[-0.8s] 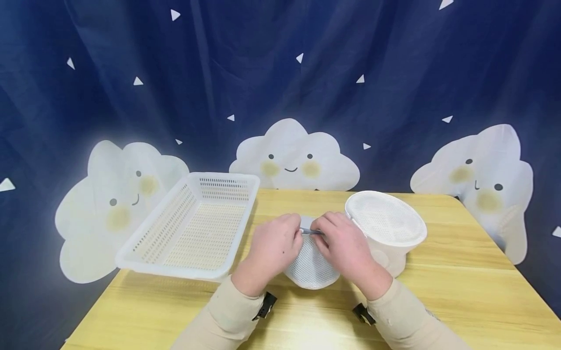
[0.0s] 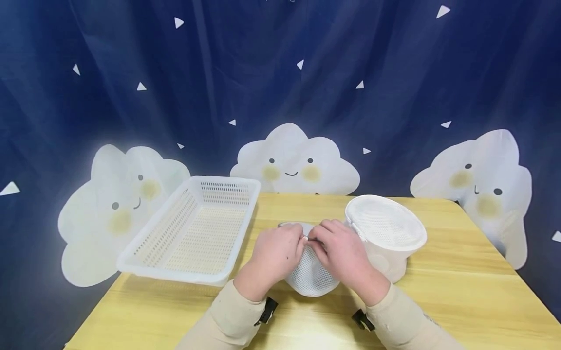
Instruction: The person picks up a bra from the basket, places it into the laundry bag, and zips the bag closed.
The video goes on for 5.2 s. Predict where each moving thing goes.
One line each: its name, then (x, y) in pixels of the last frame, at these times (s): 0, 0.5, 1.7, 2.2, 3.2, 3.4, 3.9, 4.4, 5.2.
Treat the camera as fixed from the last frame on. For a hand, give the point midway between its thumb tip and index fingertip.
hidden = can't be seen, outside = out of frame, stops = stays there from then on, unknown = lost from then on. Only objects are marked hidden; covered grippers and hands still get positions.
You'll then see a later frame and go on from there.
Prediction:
round mesh laundry bag with gray zipper: (311, 261) (312, 260) (310, 253) (311, 255) (311, 253) (312, 251) stops

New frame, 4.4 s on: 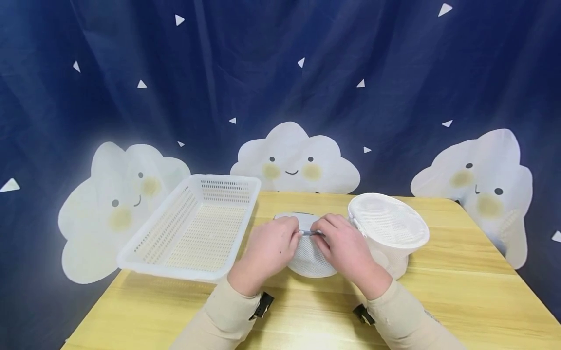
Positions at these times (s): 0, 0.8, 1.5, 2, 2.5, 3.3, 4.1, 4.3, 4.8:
left hand: (296, 237) (300, 241) (293, 241) (284, 239) (292, 242) (299, 245) (293, 240) (287, 237) (293, 240)

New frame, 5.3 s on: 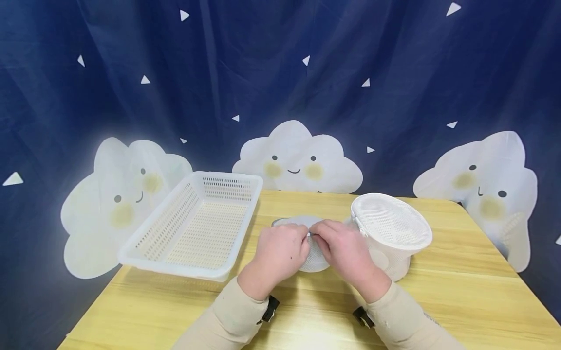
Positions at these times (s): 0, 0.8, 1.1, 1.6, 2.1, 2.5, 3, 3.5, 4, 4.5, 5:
round mesh laundry bag with gray zipper: (310, 244) (310, 244) (311, 244) (310, 244) (308, 245) (303, 246) (304, 244) (305, 244) (304, 238) (301, 222) (299, 222)
left hand: (302, 242) (300, 242) (295, 239) (291, 235) (283, 232) (285, 222) (282, 229) (280, 230) (277, 223) (276, 211) (280, 210)
right hand: (311, 236) (311, 236) (314, 233) (318, 231) (316, 233) (309, 241) (308, 236) (318, 224) (321, 221) (323, 215) (315, 224)

